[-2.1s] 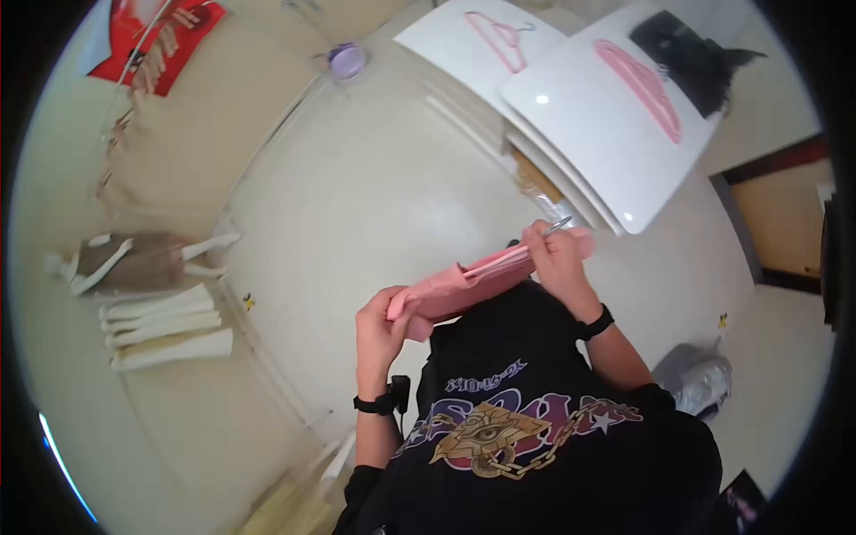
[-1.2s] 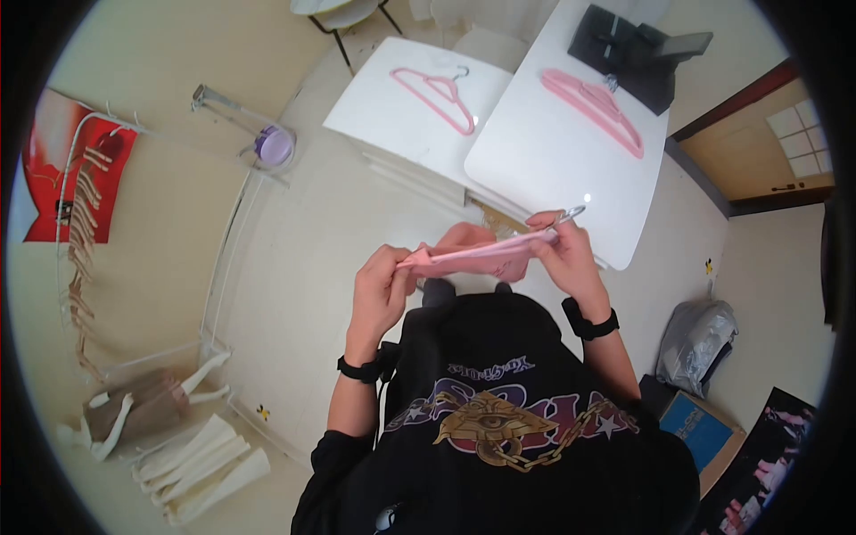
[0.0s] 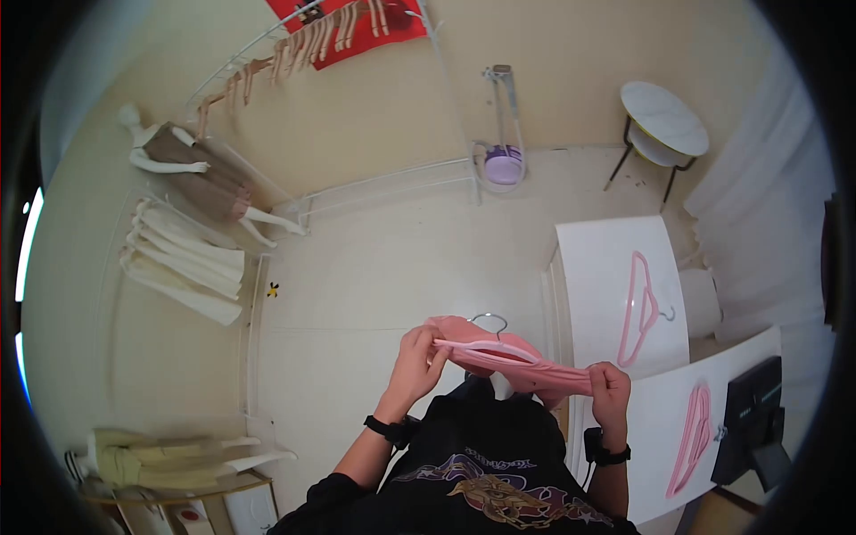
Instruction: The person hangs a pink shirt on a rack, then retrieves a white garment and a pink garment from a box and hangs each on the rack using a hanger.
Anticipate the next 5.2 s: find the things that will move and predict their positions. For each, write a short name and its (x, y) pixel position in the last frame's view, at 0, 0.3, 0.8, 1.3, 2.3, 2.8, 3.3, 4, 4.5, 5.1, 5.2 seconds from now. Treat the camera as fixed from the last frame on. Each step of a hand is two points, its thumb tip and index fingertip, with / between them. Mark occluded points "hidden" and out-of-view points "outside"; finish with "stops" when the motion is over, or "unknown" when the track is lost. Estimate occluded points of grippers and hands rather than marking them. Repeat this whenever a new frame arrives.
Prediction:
pink shirt: (506, 365) (476, 346) (416, 285) (333, 297) (274, 209) (268, 136) (273, 92) (287, 85) stops
pink plastic hanger: (492, 346) (433, 338) (375, 259) (294, 310) (256, 171) (256, 101) (260, 57) (269, 55) stops
wooden hanger: hidden hidden hidden hidden (255, 77) (255, 77) (255, 77) (255, 77) (255, 70) (255, 127) (254, 134)
left hand: (444, 346)/(439, 333) (407, 346)/(406, 340) (343, 268)/(346, 259) (289, 341)/(285, 337) (244, 207)/(235, 207) (246, 181)/(247, 180) (238, 186)/(240, 186) (251, 152)/(253, 152) (248, 150)/(251, 150) (263, 154)/(266, 154) (264, 150)/(267, 150)
right hand: (594, 366)/(587, 376) (525, 327)/(526, 332) (428, 259)/(435, 266) (319, 267)/(322, 266) (276, 177)/(275, 184) (243, 129)/(248, 124) (245, 77)/(249, 76) (241, 107)/(245, 94) (247, 88)/(248, 91) (254, 141)/(253, 144) (254, 145)/(251, 152)

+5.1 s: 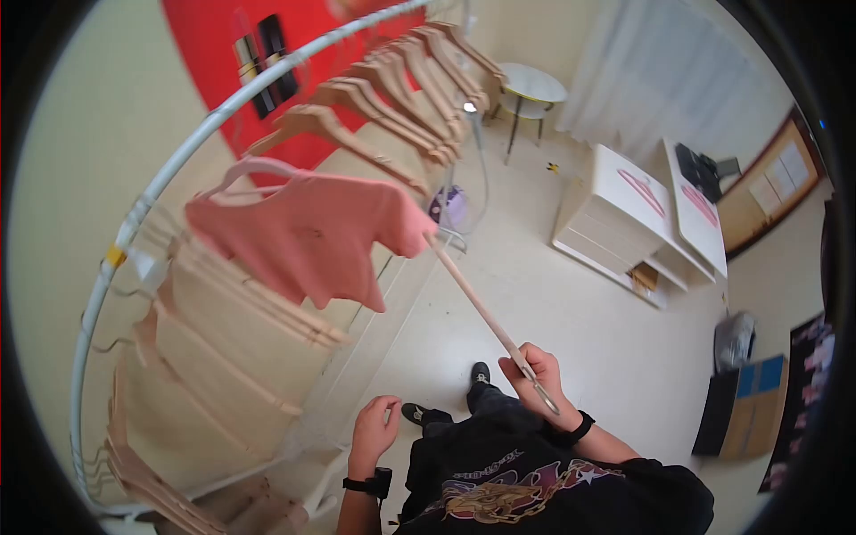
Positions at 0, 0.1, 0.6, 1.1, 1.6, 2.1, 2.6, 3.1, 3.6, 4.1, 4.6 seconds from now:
wooden hanger: (502, 334) (539, 334) (656, 357) (719, 385) (742, 346) (747, 338) (768, 351) (769, 398) (774, 404) (780, 417) (773, 443)
left hand: (397, 405)/(396, 401) (414, 394)/(413, 388) (585, 385)/(582, 382) (685, 360)/(683, 359) (728, 323)/(737, 304) (739, 315)/(740, 311) (759, 326)/(756, 321) (768, 374)/(767, 370) (775, 383)/(774, 380) (780, 401)/(779, 397) (778, 419)/(778, 418)
right hand: (501, 364)/(511, 368) (531, 358)/(536, 372) (649, 372)/(649, 378) (712, 394)/(707, 403) (739, 356)/(737, 359) (749, 345)/(748, 346) (769, 363)/(768, 364) (766, 402)/(765, 405) (771, 411)/(770, 413) (780, 418)/(779, 422) (775, 440)/(774, 442)

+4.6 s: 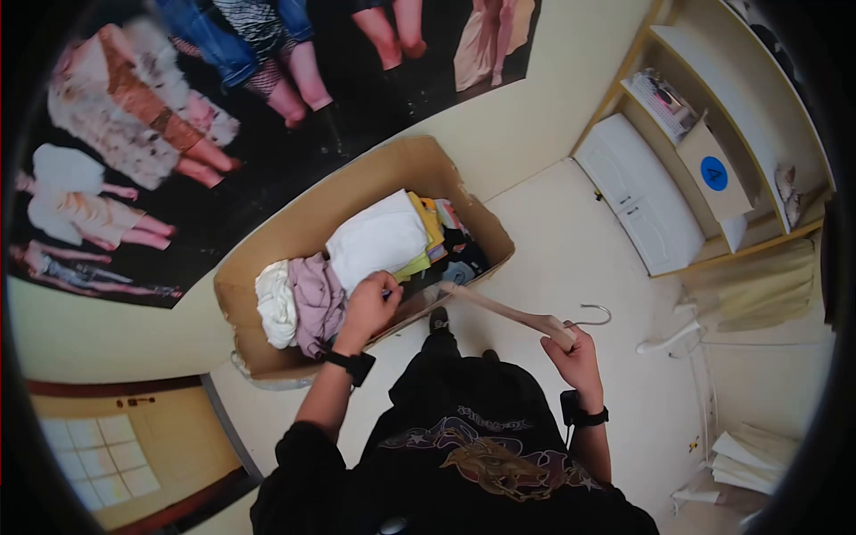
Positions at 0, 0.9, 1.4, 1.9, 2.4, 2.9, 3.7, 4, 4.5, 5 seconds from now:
wooden hanger: (538, 322) (556, 296) (562, 213) (588, 192) (572, 206) (631, 226) (608, 232) (548, 216) (482, 225) (565, 184)
white T-shirt: (376, 238) (383, 231) (447, 205) (518, 231) (534, 240) (462, 237) (427, 259) (430, 283) (410, 317) (450, 263)
left hand: (397, 292)/(390, 288) (394, 222)/(386, 227) (407, 184)/(384, 197) (468, 236)/(461, 224) (525, 248)/(529, 231) (361, 230)/(371, 217) (298, 245)/(326, 207) (320, 259)/(347, 292) (320, 272)/(334, 299) (411, 259)/(372, 223)
right hand: (540, 341)/(545, 342) (541, 312)/(541, 317) (561, 234)/(553, 231) (580, 213)/(570, 207) (561, 231)/(553, 225) (613, 243)/(611, 245) (603, 250)/(596, 247) (532, 243)/(541, 231) (467, 261)/(484, 252) (537, 231)/(563, 224)

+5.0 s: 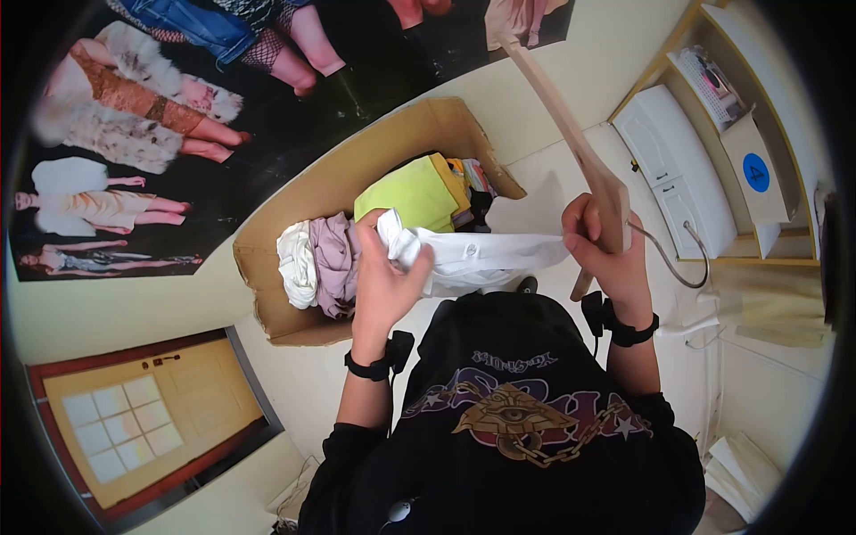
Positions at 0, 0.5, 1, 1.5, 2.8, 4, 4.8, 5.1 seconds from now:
wooden hanger: (605, 190) (635, 234) (676, 280) (677, 360) (702, 372) (733, 448) outside outside
white T-shirt: (468, 258) (501, 265) (498, 268) (537, 257) (706, 364) (742, 439) (690, 523) outside
left hand: (426, 250)/(385, 210) (414, 253)/(432, 242) (465, 252)/(480, 229) (520, 279)/(531, 252) (728, 349)/(734, 352) (758, 423)/(761, 423) (703, 517)/(703, 517) outside
right hand: (566, 239)/(596, 237) (597, 263)/(617, 269) (680, 318)/(621, 271) (659, 383)/(639, 310) (696, 389)/(701, 382) (732, 448)/(731, 448) outside outside

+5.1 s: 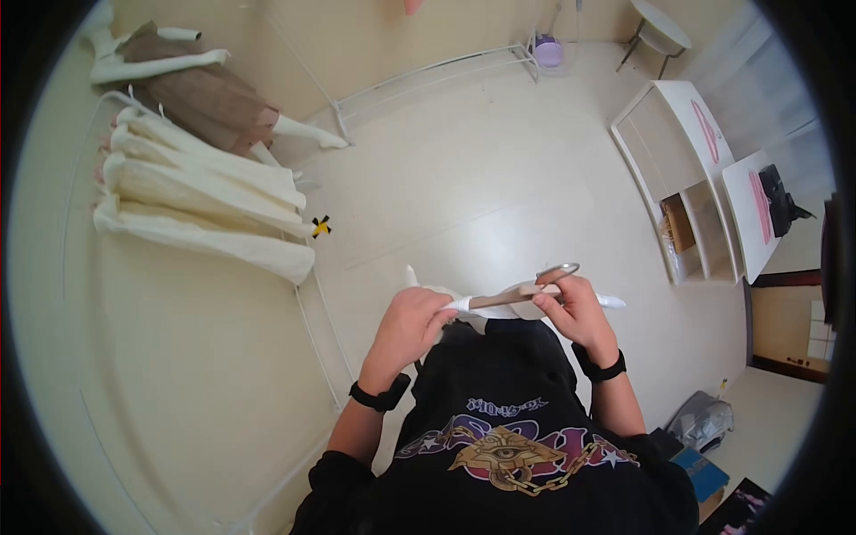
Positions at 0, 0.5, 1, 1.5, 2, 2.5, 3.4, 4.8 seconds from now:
wooden hanger: (515, 294) (459, 137) (439, 38) outside outside outside outside hidden
white T-shirt: (495, 308) (454, 162) (446, 49) outside outside outside outside hidden
left hand: (451, 310)/(447, 303) (420, 159)/(417, 157) (396, 46)/(394, 48) outside outside outside outside (389, 235)/(395, 240)
right hand: (531, 295)/(538, 289) (477, 134)/(482, 131) (496, 41)/(500, 48) (517, 9)/(516, 21) outside outside outside (300, 287)/(302, 289)

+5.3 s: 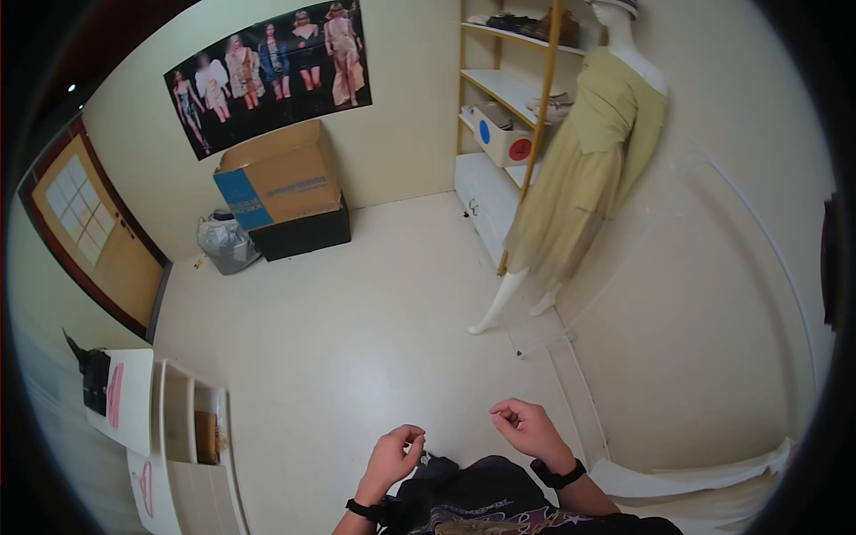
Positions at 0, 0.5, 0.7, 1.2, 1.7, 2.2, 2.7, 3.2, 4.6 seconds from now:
white garment with elastic waistband: hidden hidden (240, 170) (240, 170) (240, 170) (240, 170) (240, 170) (239, 170) (230, 112)
left hand: (423, 438)/(421, 433) (316, 382)/(315, 382) (284, 335)/(284, 338) (275, 231)/(275, 235) (251, 183)/(253, 186) (232, 185)/(233, 188) (235, 158)/(234, 160) (239, 175)/(232, 178) (215, 122)/(215, 119)
right hand: (496, 417)/(495, 413) (347, 337)/(348, 335) (312, 281)/(312, 282) (304, 208)/(305, 210) (274, 169)/(277, 171) (253, 163)/(253, 163) (260, 149)/(262, 149) (252, 153)/(258, 153) (260, 140)/(264, 140)

